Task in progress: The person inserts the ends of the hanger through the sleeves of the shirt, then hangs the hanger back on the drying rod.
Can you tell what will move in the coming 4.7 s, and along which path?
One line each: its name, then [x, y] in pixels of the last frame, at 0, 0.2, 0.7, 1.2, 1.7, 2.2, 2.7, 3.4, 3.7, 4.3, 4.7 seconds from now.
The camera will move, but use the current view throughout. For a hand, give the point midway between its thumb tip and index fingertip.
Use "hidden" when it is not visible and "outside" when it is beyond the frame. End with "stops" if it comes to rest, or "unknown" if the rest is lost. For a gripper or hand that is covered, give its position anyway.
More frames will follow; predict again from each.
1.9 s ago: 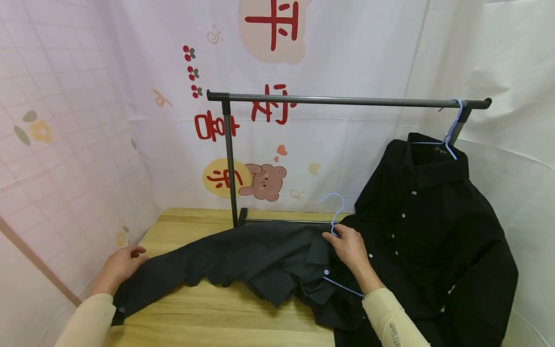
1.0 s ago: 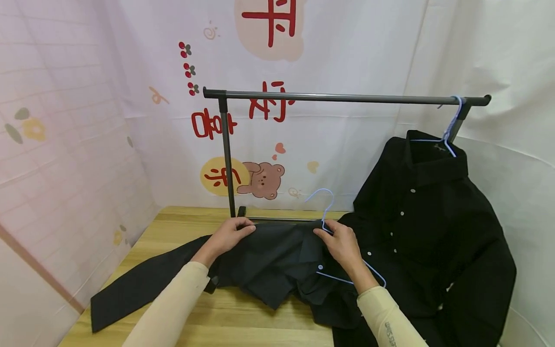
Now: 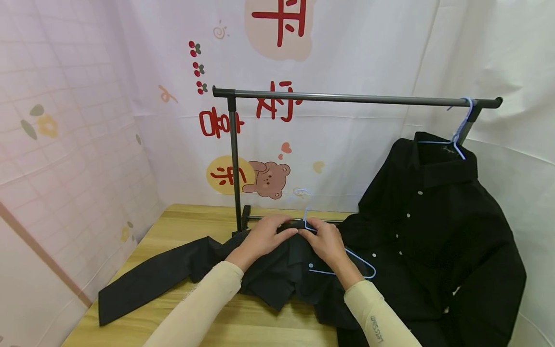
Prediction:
light blue wire hanger: [307, 228] [304, 229] [273, 214] [275, 207] [269, 206] [260, 206] [262, 204] [264, 203] [265, 202] [264, 203] [269, 210]
left hand: [295, 226] [297, 231] [265, 218] [267, 214] [263, 213] [253, 214] [254, 211] [257, 210] [257, 209] [256, 210] [261, 214]
right hand: [302, 228] [301, 231] [335, 232] [319, 242] [325, 243] [328, 238] [312, 249] [317, 245] [330, 231] [320, 239] [337, 237]

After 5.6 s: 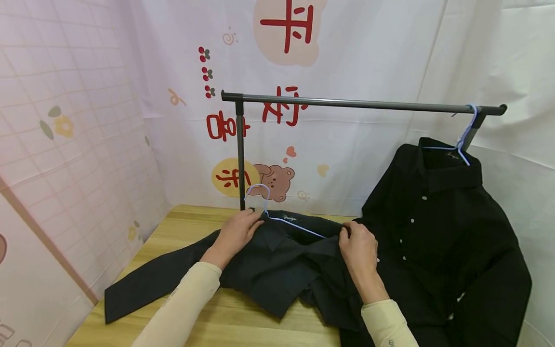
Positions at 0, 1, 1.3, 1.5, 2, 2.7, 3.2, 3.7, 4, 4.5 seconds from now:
light blue wire hanger: [270, 219] [277, 215] [292, 217] [312, 211] [317, 207] [308, 212] [307, 214] [309, 217] [306, 216] [303, 219]
left hand: [264, 222] [274, 221] [281, 224] [263, 225] [244, 219] [275, 218] [274, 219] [276, 218] [283, 224] [286, 232]
right hand: [344, 226] [321, 226] [314, 230] [331, 223] [336, 219] [323, 222] [320, 232] [327, 220] [323, 223] [321, 223]

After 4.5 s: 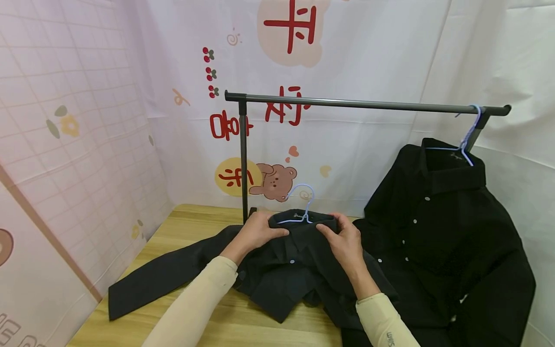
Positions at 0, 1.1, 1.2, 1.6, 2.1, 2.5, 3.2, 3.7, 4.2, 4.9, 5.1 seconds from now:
dark gray button-up shirt: [290, 266] [289, 265] [288, 263] [284, 250] [283, 244] [287, 250] [287, 266] [287, 266] [287, 263] [289, 257] [293, 252]
light blue wire hanger: [305, 218] [301, 215] [296, 211] [269, 185] [258, 177] [262, 182] [290, 207] [299, 208] [303, 210] [330, 203] [339, 200]
left hand: [288, 231] [279, 225] [273, 223] [249, 202] [238, 197] [243, 202] [268, 221] [265, 215] [269, 218] [236, 219] [229, 233]
right hand: [323, 222] [323, 224] [326, 226] [343, 236] [368, 248] [383, 230] [322, 228] [327, 226] [326, 228] [351, 223] [361, 222]

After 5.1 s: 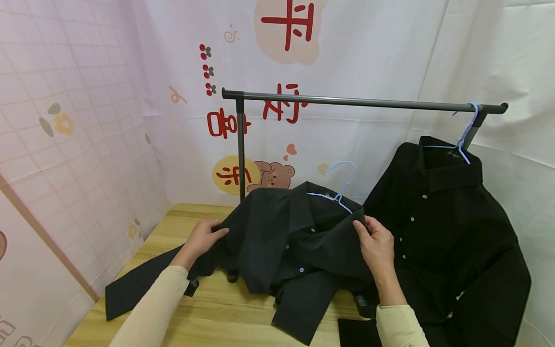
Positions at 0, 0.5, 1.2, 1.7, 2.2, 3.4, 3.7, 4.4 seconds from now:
dark gray button-up shirt: [291, 251] [300, 245] [305, 246] [312, 241] [314, 242] [303, 249] [299, 260] [305, 262]
light blue wire hanger: [337, 199] [356, 197] [372, 203] [385, 199] [387, 199] [394, 205] [391, 207] [394, 211]
left hand: [226, 232] [198, 249] [152, 255] [172, 218] [250, 254] [213, 254] [225, 255] [251, 246]
right hand: [359, 220] [376, 219] [388, 227] [396, 225] [396, 225] [398, 232] [395, 233] [397, 239]

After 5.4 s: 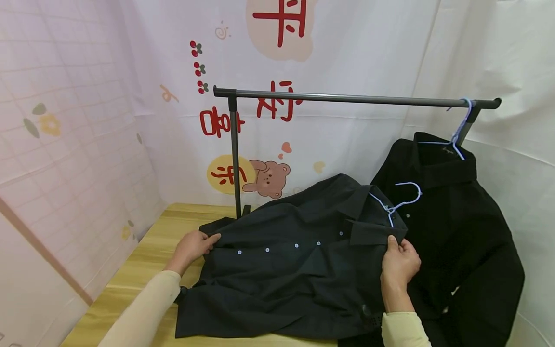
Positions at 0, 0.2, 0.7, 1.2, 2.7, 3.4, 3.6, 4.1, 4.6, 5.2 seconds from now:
left hand: [215, 245] [219, 256] [206, 274] [200, 256] [171, 231] [212, 264] [198, 269] [198, 251] [206, 298] [202, 280]

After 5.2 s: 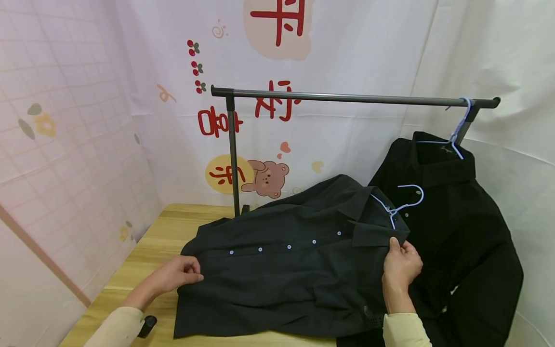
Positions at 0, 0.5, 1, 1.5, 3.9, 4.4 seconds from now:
left hand: [200, 281] [226, 319] [221, 312] [186, 292] unknown

